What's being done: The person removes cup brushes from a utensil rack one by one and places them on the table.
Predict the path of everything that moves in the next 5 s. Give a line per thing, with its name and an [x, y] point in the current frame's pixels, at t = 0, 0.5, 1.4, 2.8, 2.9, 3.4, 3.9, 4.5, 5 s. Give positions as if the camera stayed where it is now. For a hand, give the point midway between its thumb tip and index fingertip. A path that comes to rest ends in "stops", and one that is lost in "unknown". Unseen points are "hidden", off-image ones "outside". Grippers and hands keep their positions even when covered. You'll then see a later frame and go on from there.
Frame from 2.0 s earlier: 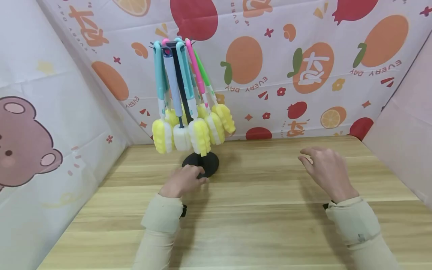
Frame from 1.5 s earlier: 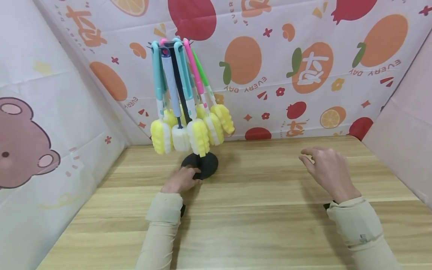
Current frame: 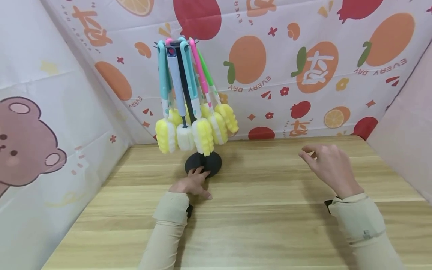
right hand: [291, 153] [281, 143] [260, 135] [231, 134] [227, 135] [220, 133] [215, 132] [206, 130] [202, 127]

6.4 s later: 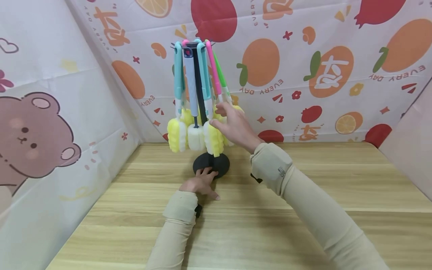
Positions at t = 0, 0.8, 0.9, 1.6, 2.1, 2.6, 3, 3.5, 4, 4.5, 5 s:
teal-handled yellow sponge brush: [208, 100] [207, 101] [208, 102] [208, 100] [213, 104] [223, 111] [228, 116] [233, 121] [238, 129] [239, 133] [240, 137]
right hand: [201, 113] [197, 111] [196, 112] [196, 113] [202, 116] [210, 121] [215, 127] [219, 131] [222, 138] [224, 140] [226, 142]

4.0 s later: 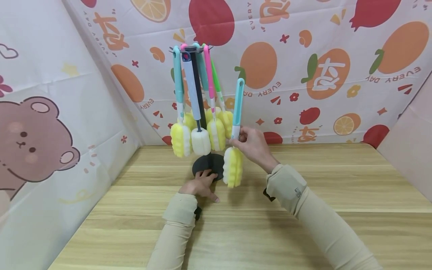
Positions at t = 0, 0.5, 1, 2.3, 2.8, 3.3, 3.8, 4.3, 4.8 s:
teal-handled yellow sponge brush: [236, 131] [237, 135] [239, 139] [241, 152] [241, 157] [239, 166] [236, 170] [234, 174] [233, 178]
right hand: [220, 140] [223, 142] [225, 144] [228, 154] [229, 157] [226, 167] [225, 170] [223, 172] [220, 175]

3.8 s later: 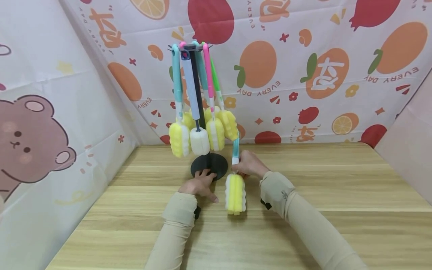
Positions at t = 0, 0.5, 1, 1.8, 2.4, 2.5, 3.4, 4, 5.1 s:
teal-handled yellow sponge brush: [235, 170] [233, 173] [232, 178] [229, 182] stops
right hand: [224, 170] [222, 172] [219, 175] [216, 178] [215, 179] [215, 179] [222, 166] [220, 149] [213, 129]

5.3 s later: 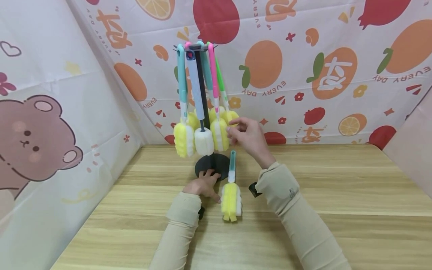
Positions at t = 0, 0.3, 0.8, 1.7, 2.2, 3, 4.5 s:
pale blue-handled white sponge brush: [198, 103] [198, 103] [198, 103] [198, 103] [198, 102] [199, 106] [208, 106]
right hand: [216, 127] [215, 123] [207, 122] [194, 115] [187, 117] [186, 121] [196, 120]

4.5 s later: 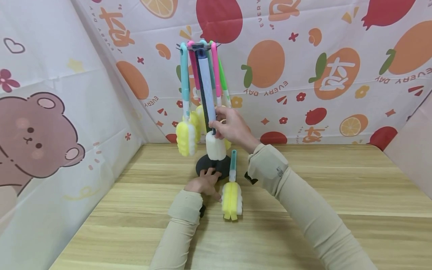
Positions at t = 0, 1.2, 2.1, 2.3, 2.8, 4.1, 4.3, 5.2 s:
pale blue-handled white sponge brush: [210, 105] [225, 110] [237, 116] [240, 119] [251, 126] [262, 137] [263, 139] [259, 159]
right hand: [198, 119] [211, 125] [222, 132] [224, 133] [234, 139] [245, 147] [247, 147] [246, 162]

